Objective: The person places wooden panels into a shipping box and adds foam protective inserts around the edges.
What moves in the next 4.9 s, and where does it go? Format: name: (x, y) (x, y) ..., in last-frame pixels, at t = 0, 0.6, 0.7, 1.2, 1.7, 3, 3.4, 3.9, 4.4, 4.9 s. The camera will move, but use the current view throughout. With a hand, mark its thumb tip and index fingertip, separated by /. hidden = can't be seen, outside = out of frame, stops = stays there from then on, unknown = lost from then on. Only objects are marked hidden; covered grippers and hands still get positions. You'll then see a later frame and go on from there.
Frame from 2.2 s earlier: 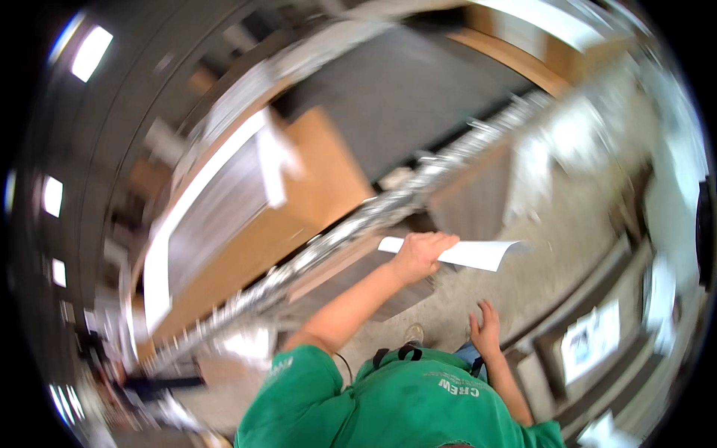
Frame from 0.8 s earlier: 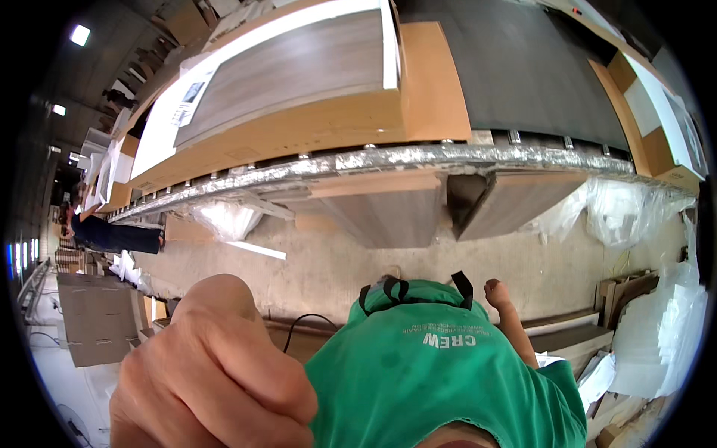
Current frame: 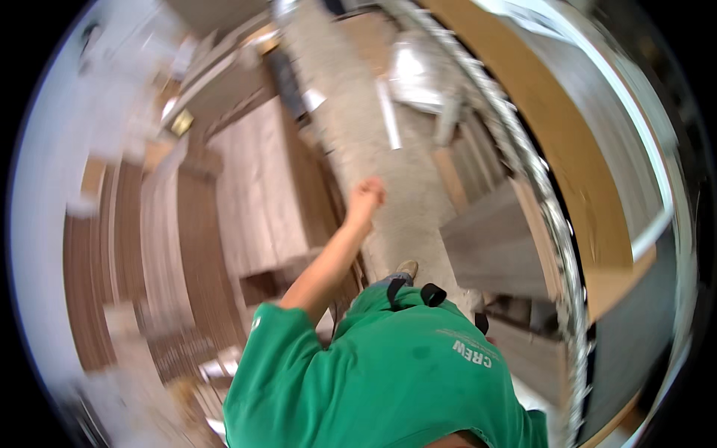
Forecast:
left hand: (379, 182)/(383, 185) (359, 340)/(357, 340) (380, 365)/(378, 366) (363, 422)/(364, 425) (317, 418)/(324, 413) (509, 435)/(511, 430) outside outside outside outside
right hand: (480, 337)/(478, 343) (479, 233)/(479, 230) (475, 242)/(474, 238) (443, 315)/(443, 310) (433, 345)/(434, 337) outside outside outside outside outside

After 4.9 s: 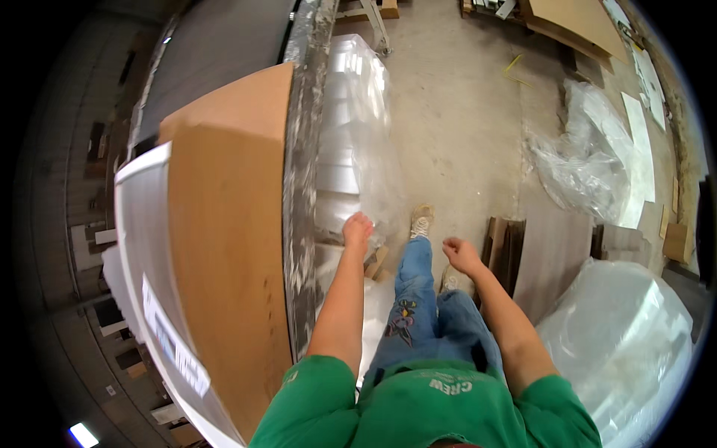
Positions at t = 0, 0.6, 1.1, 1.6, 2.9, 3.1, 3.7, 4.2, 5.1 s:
bundle of white foam strips: hidden hidden hidden (349, 112) (339, 122) (342, 145) (393, 207) (463, 288) hidden
clear plastic bag of foam strips: (353, 134) (344, 113) (359, 111) (359, 101) (350, 103) (350, 103) (350, 103) (350, 103) hidden
left hand: (360, 216)/(359, 212) (346, 137)/(356, 137) (356, 150)/(348, 153) (336, 130)/(343, 135) (323, 145)/(334, 133) (324, 168)/(337, 156) (417, 254)/(432, 247) (466, 344)/(454, 319) outside
right hand: (443, 248)/(444, 245) (356, 216)/(353, 214) (383, 108)/(382, 101) (345, 57)/(336, 51) (343, 123)/(352, 111) (348, 141)/(364, 131) (459, 254)/(448, 227) (495, 370)/(489, 325) outside

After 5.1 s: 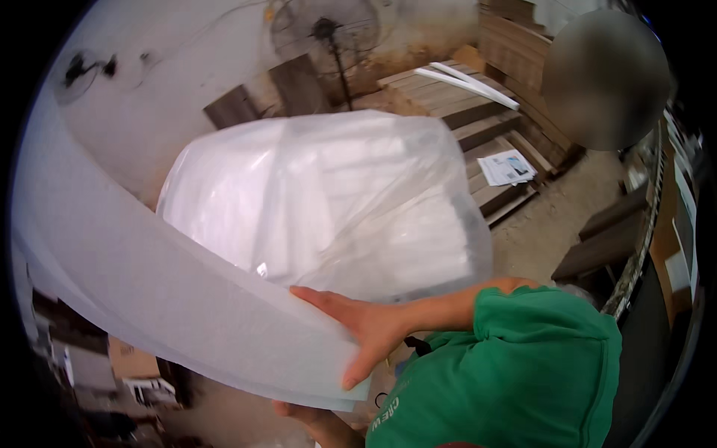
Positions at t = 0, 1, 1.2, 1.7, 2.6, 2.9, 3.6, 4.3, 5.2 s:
bundle of white foam strips: (179, 302) (560, 93) (547, 80) (520, 68) (480, 84) (468, 75) stops
long flat white foam strip: hidden hidden hidden hidden (479, 123) (489, 153) (496, 148) (620, 349) (615, 421)
large plastic bag of foam sheets: (330, 207) (330, 207) (330, 207) (330, 207) (330, 207) (330, 207) (330, 207) (330, 207) (316, 245)
left hand: (271, 399)/(272, 349) (557, 152)/(547, 152) (553, 132)/(547, 137) (528, 98)/(521, 105) (528, 148)/(514, 154) (537, 170)/(526, 180) (560, 193)/(553, 200) (591, 273)/(590, 286) (584, 350)/(579, 366)
right hand: (359, 379)/(303, 288) (575, 170)/(565, 172) (571, 147)/(563, 152) (542, 106)/(534, 110) (500, 102)/(495, 102) (511, 108)/(509, 109) (555, 191)/(547, 200) (551, 279)/(541, 288) (321, 269)/(300, 265)

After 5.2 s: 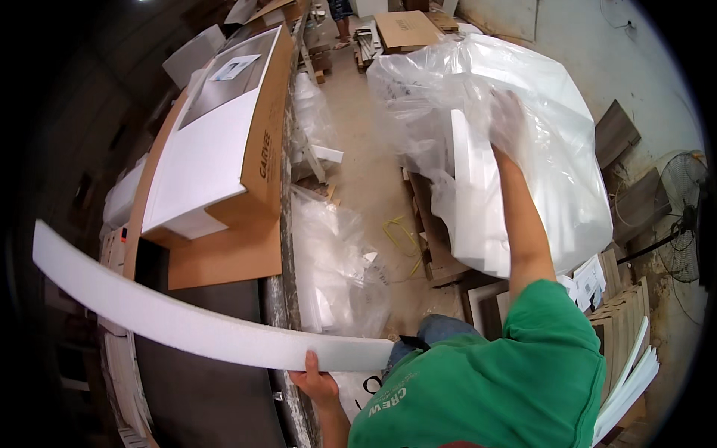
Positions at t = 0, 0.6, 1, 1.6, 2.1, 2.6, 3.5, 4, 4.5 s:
long flat white foam strip: (190, 328) (224, 290) (239, 274) (244, 270) (266, 266) (285, 245) (381, 139) (356, 129) (366, 129)
left hand: (309, 354)/(294, 343) (340, 315)/(325, 305) (351, 302)/(336, 292) (352, 303)/(338, 293) (355, 298)/(342, 291) (369, 281)/(356, 273) (453, 228)/(453, 210) (422, 185)/(419, 174) (403, 168)/(400, 169)
right hand: (493, 115)/(495, 100) (485, 184)/(485, 182) (492, 184)/(494, 182) (500, 167)/(500, 163) (505, 156)/(506, 150) (519, 138)/(520, 131) (509, 207)/(510, 191) (500, 195)/(500, 184) (502, 212)/(490, 221)

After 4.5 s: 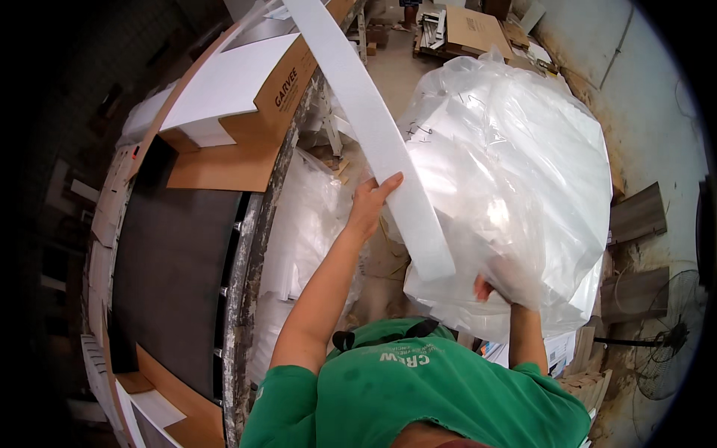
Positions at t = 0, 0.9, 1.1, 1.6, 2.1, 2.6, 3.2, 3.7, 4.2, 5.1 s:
long flat white foam strip: (373, 123) (375, 118) (396, 116) (324, 131) (120, 354) outside outside outside outside outside
large white foam sheet: hidden (457, 175) (460, 174) (416, 176) (237, 255) outside outside outside (375, 430) outside
medium rectangular white foam sheet: hidden hidden hidden hidden hidden hidden hidden hidden (236, 249) outside
large plastic bag of foam sheets: (510, 196) (520, 200) (517, 195) (515, 195) (514, 208) (494, 222) (494, 222) hidden hidden hidden
left hand: (398, 177)/(397, 175) (414, 182)/(408, 176) (437, 187)/(433, 186) (340, 162)/(339, 164) (174, 391)/(156, 378) unknown
right hand: (488, 258)/(474, 260) (512, 201)/(518, 191) (511, 196)/(517, 188) (512, 212)/(516, 205) (506, 216)/(511, 207) (354, 333)/(350, 325) (288, 289)/(280, 277) (272, 266)/(261, 256) (260, 258)/(249, 244) outside

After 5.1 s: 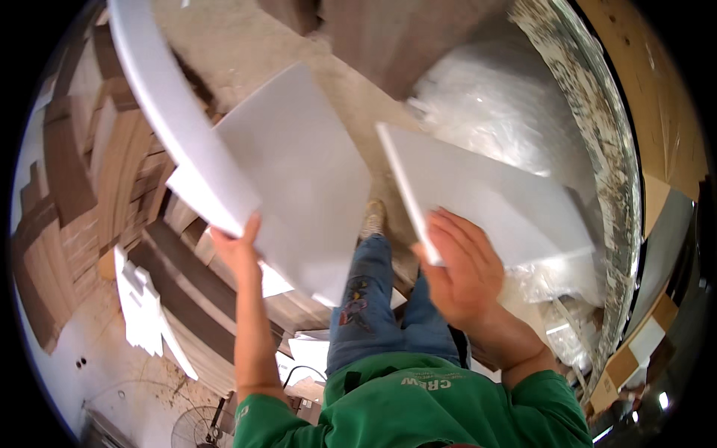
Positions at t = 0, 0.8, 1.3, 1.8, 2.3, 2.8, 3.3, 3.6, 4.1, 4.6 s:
long flat white foam strip: (174, 112) (129, 133) (137, 172) (147, 166) (90, 166) hidden hidden hidden hidden hidden
large white foam sheet: (291, 179) (258, 152) (274, 180) (276, 175) (234, 151) (62, 202) hidden hidden hidden hidden
medium rectangular white foam sheet: (487, 202) (324, 203) (302, 234) (312, 228) (295, 207) (133, 227) hidden hidden hidden hidden
narrow white foam strip: hidden hidden hidden hidden (516, 115) (474, 171) hidden hidden hidden hidden
left hand: (253, 217)/(227, 212) (203, 241)/(160, 223) (214, 261)/(171, 252) (228, 257)/(181, 251) (209, 276)/(151, 264) (114, 305)/(83, 322) unknown
right hand: (420, 253)/(433, 232) (341, 224)/(340, 211) (500, 101)/(497, 100) (529, 114)/(536, 113) (530, 160)/(538, 154) (543, 245)/(541, 230) outside unknown

